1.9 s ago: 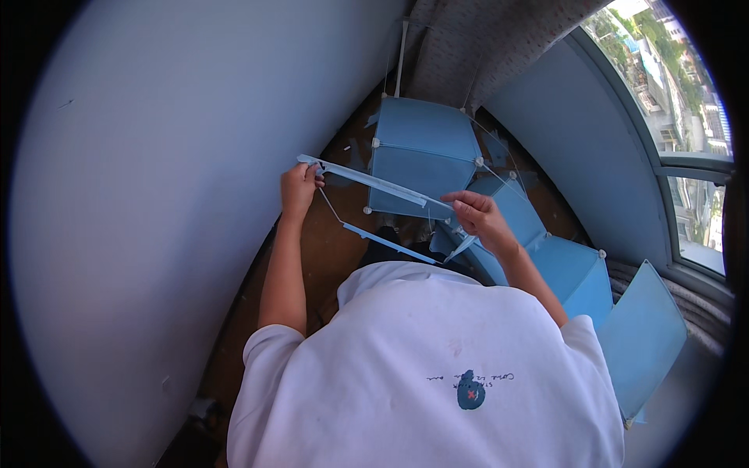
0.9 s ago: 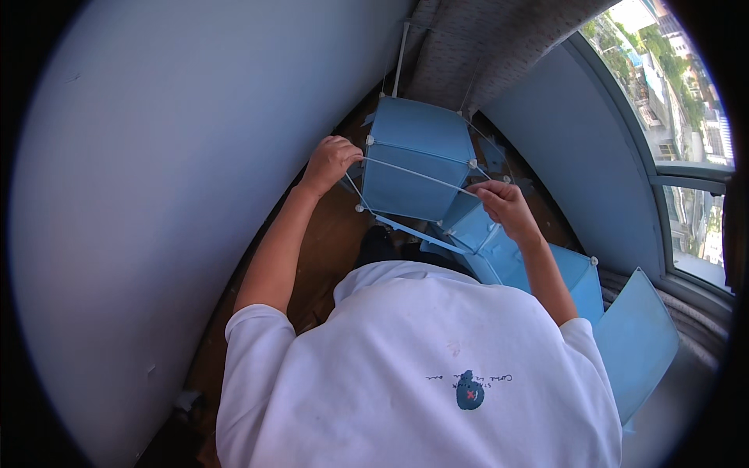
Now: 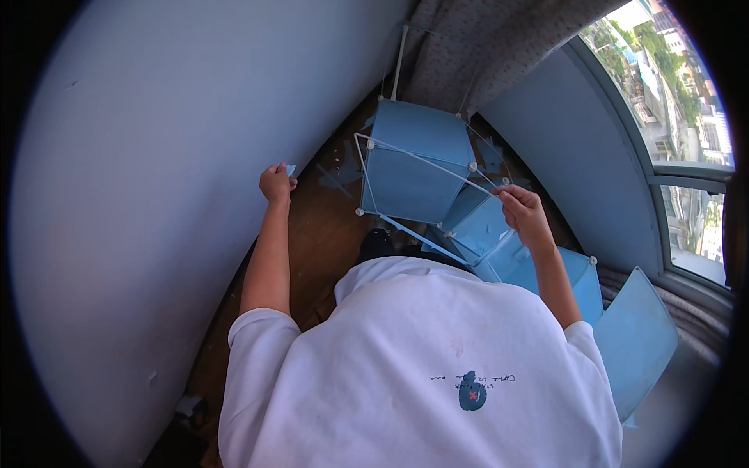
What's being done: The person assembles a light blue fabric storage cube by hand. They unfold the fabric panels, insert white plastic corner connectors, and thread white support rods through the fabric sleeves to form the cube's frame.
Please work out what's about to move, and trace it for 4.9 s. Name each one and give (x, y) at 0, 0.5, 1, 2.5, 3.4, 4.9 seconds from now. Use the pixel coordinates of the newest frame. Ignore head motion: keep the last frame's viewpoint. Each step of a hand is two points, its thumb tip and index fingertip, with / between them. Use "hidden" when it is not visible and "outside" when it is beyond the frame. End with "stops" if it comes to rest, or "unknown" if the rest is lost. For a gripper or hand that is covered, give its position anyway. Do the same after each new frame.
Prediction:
white rectangular wire frame: (431, 199) (415, 152) (421, 159) (426, 171) (452, 181) (421, 181)
narrow light blue panel strip: (421, 240) (355, 175) (365, 182) (341, 219) (362, 168) (373, 137)
left hand: (288, 163)/(283, 166) (371, 197)/(364, 203) (442, 215)/(437, 193) (323, 162)/(326, 169) (351, 128)/(365, 132) (330, 155)/(326, 147)
right hand: (499, 192)/(489, 193) (498, 149)/(485, 139) (476, 144)/(462, 139) (527, 205)/(510, 202) (554, 172)/(540, 168) (449, 230)/(444, 237)

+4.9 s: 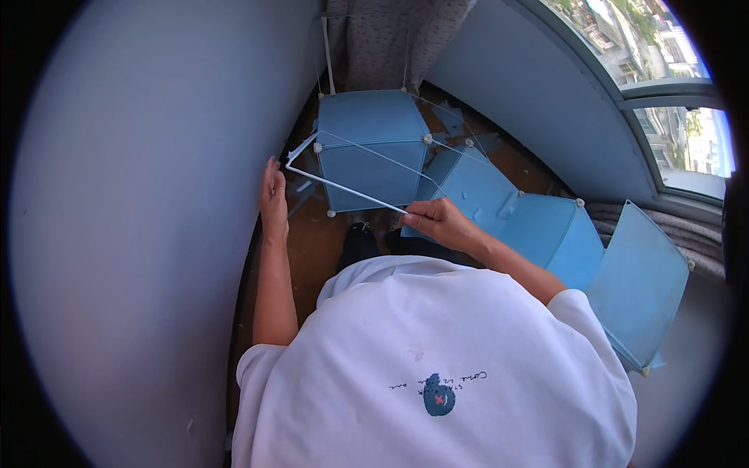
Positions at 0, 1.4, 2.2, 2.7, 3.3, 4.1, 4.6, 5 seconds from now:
white rectangular wire frame: (363, 175) (381, 219) (370, 221) (379, 188) (380, 210) (384, 213) (372, 236) (370, 233)
narrow light blue panel strip: (302, 146) (315, 185) (323, 182) (317, 145) (303, 171) (303, 175) (291, 198) (290, 193)
left hand: (274, 174)/(271, 165) (311, 178)/(320, 188) (316, 173)/(317, 184) (246, 179)/(244, 183) (299, 164)/(301, 176) (309, 172)/(309, 189) (296, 193)/(297, 205) (293, 188)/(295, 199)
right hand: (405, 218)/(403, 226) (411, 206)/(409, 220) (389, 218)/(389, 227) (411, 201)/(405, 217) (384, 244)/(381, 253) (363, 234)/(367, 243) (365, 244)/(365, 254) (366, 245)/(365, 257)

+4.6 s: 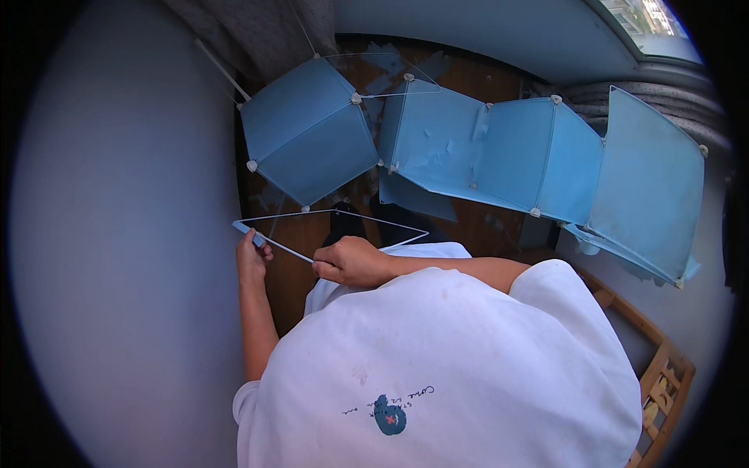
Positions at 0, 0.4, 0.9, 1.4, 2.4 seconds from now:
white rectangular wire frame: (332, 238) (328, 237) (329, 213) (322, 218) (295, 218)
narrow light blue panel strip: (248, 233) (243, 230) (201, 254) hidden hidden
left hand: (250, 226)/(256, 236) (243, 224)/(250, 232) (207, 258)/(216, 264) (233, 245)/(238, 252) (256, 252)/(262, 243)
right hand: (315, 266)/(324, 270) (316, 267)/(325, 275) (321, 253)/(328, 261) (321, 257)/(331, 263) (407, 93)/(404, 101)

